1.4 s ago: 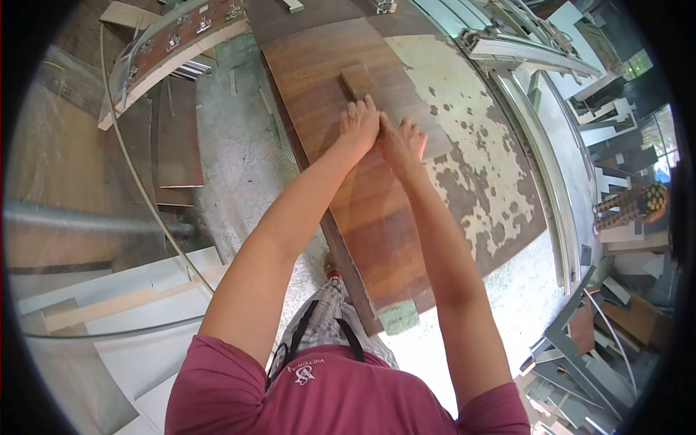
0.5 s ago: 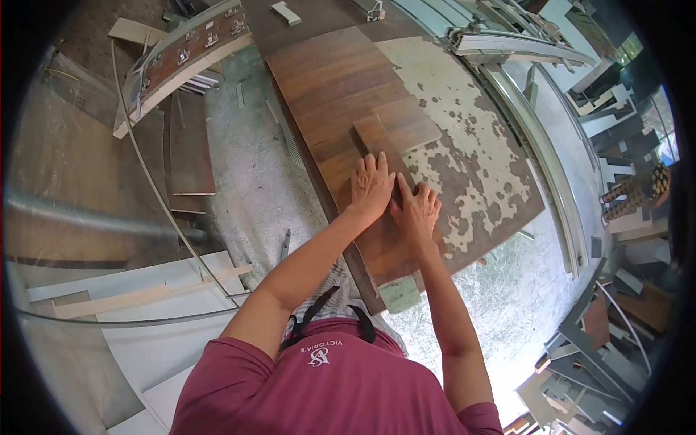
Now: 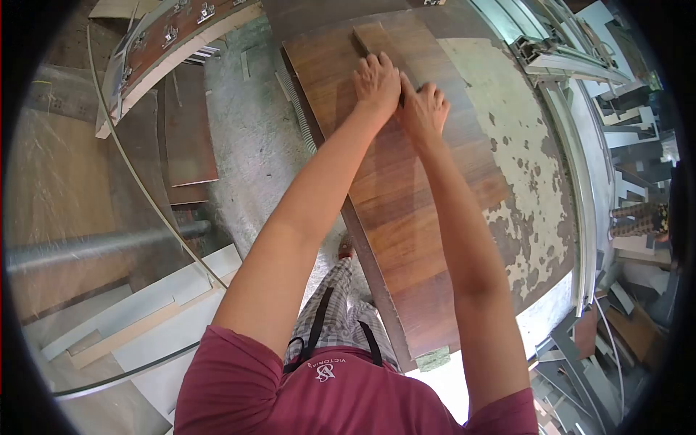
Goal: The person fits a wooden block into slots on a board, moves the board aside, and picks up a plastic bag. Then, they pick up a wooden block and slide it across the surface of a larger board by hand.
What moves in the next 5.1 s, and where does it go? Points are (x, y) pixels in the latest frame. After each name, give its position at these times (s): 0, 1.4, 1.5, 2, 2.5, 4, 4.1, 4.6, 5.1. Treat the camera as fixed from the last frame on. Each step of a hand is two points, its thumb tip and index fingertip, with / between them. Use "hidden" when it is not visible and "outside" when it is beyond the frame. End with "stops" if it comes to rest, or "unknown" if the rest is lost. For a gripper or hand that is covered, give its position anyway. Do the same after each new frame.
small brown wooden block: (383, 63) (427, 292) (420, 265) (367, 90) (350, 47) (377, 144) (363, 105) (339, 50) (400, 211)
left hand: (398, 73)/(383, 58) (434, 309)/(430, 289) (429, 285)/(424, 263) (378, 107)/(367, 84) (359, 58)/(349, 44) (387, 166)/(377, 139) (375, 125)/(365, 102) (349, 62)/(338, 46) (413, 231)/(402, 204)
right hand: (399, 100)/(403, 75) (428, 330)/(442, 314) (424, 308)/(437, 290) (386, 136)/(388, 105) (369, 75)/(369, 57) (391, 195)/(397, 166) (381, 156)/(384, 124) (356, 84)/(357, 61) (415, 258)/(423, 231)

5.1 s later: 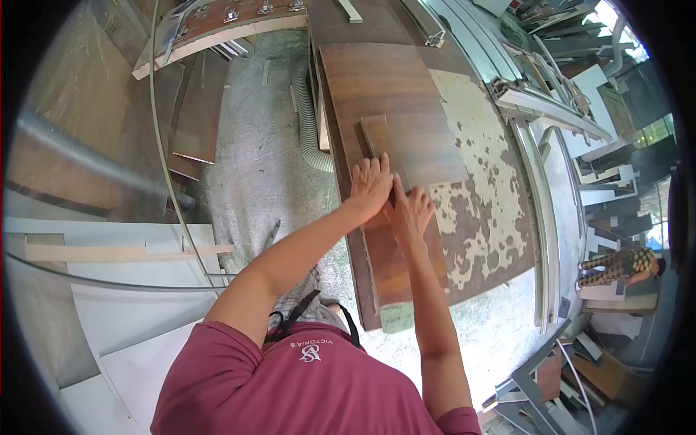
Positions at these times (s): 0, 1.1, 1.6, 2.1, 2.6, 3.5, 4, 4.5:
small brown wooden block: (382, 157) (356, 114) (340, 58) (360, 116) (396, 246) (364, 109) (355, 59) (378, 137)
left hand: (390, 176)/(383, 152) (363, 134)/(357, 114) (345, 68)/(339, 56) (364, 131)/(357, 113) (396, 272)/(396, 245) (372, 126)/(365, 108) (362, 68)/(354, 57) (384, 155)/(377, 133)
right hand: (389, 200)/(397, 174) (359, 151)/(368, 131) (346, 84)/(351, 66) (364, 154)/(373, 129) (395, 295)/(409, 271) (367, 148)/(378, 125) (359, 84)/(366, 66) (379, 177)/(392, 157)

